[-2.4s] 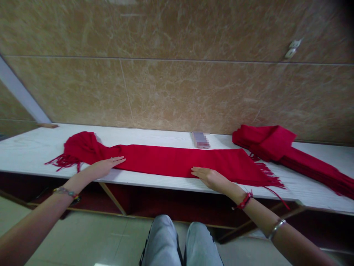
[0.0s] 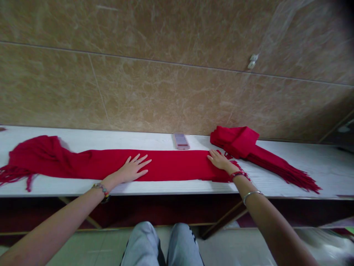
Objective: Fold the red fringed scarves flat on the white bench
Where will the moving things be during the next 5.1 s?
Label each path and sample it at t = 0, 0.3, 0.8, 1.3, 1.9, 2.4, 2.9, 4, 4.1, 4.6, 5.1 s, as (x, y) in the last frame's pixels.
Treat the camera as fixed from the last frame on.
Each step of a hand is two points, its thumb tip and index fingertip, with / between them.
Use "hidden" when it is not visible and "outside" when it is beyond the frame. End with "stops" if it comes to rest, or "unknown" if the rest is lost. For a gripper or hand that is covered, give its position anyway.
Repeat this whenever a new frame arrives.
red fringed scarf: (117, 163) (117, 163) (117, 163) (117, 163) (128, 160) (134, 163) (156, 145) (172, 158) (167, 159) (152, 161) (150, 160)
left hand: (147, 171)/(151, 161) (148, 172)/(152, 161) (134, 172)/(140, 162) (153, 152)/(156, 151) (156, 153)/(156, 154) (155, 153)/(154, 153) unknown
right hand: (209, 158)/(207, 154) (180, 169)/(178, 158) (156, 182)/(151, 168) (149, 180)/(140, 179) (147, 177)/(146, 179) (152, 175)/(150, 177) (193, 149)/(185, 145) (239, 174)/(229, 167) (233, 174)/(223, 167) (229, 175)/(219, 171) (233, 176)/(220, 170)

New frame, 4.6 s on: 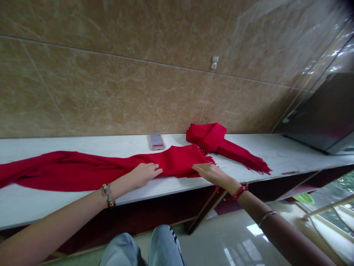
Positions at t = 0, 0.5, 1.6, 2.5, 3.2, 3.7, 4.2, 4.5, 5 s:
left hand: (152, 174)/(161, 173) (153, 168)/(161, 167) (160, 149)/(159, 152) (158, 163)/(164, 157) (177, 171)/(183, 161) (177, 175)/(176, 157) (167, 181)/(167, 162) (114, 159)/(121, 149) outside/(8, 173)
right hand: (200, 171)/(190, 169) (204, 171)/(192, 167) (183, 147)/(180, 146) (181, 148)/(178, 144) (184, 151)/(182, 147) (191, 158)/(190, 151) (185, 160)/(181, 155) (165, 158)/(162, 151) (127, 183)/(121, 171)

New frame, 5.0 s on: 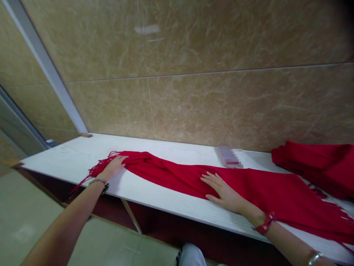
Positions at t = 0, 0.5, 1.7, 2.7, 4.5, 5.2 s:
red fringed scarf: (185, 179) hidden (173, 178) (176, 178) (177, 177) (181, 179)
right hand: (207, 195)/(200, 179) (206, 191)/(199, 189) (170, 164)/(167, 164) (178, 184)/(176, 187) (206, 198)/(200, 185) (216, 204)/(204, 197)

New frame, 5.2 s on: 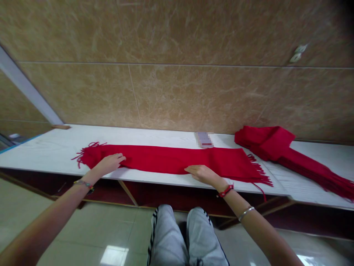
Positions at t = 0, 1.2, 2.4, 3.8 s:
red fringed scarf: (167, 160) (166, 156) (165, 148) (165, 148)
left hand: (119, 162)/(125, 160) (154, 168)/(159, 167) (165, 164)/(168, 158) (176, 161)/(176, 153)
right hand: (192, 174)/(184, 171) (184, 171)/(179, 169) (177, 167)/(174, 158) (224, 156)/(222, 149)

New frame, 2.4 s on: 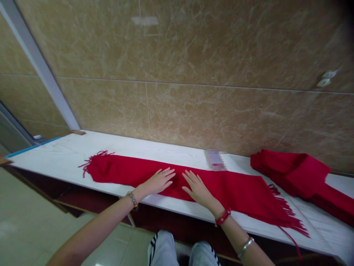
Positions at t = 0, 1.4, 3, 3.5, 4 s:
red fringed scarf: (177, 181) (177, 181) hidden (161, 179) (160, 179)
left hand: (171, 184)/(175, 177) (183, 181)/(184, 172) unknown
right hand: (184, 189)/(182, 178) (239, 182)/(237, 173) (133, 190)/(132, 178) (133, 190)/(131, 180) unknown

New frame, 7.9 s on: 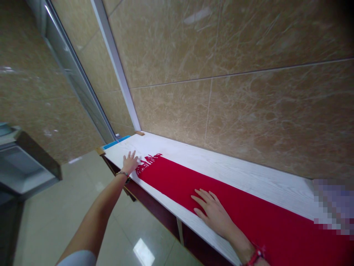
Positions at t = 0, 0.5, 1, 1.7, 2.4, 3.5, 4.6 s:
red fringed scarf: (235, 206) (235, 206) (235, 206) (235, 206) (235, 206) (248, 230) (237, 225)

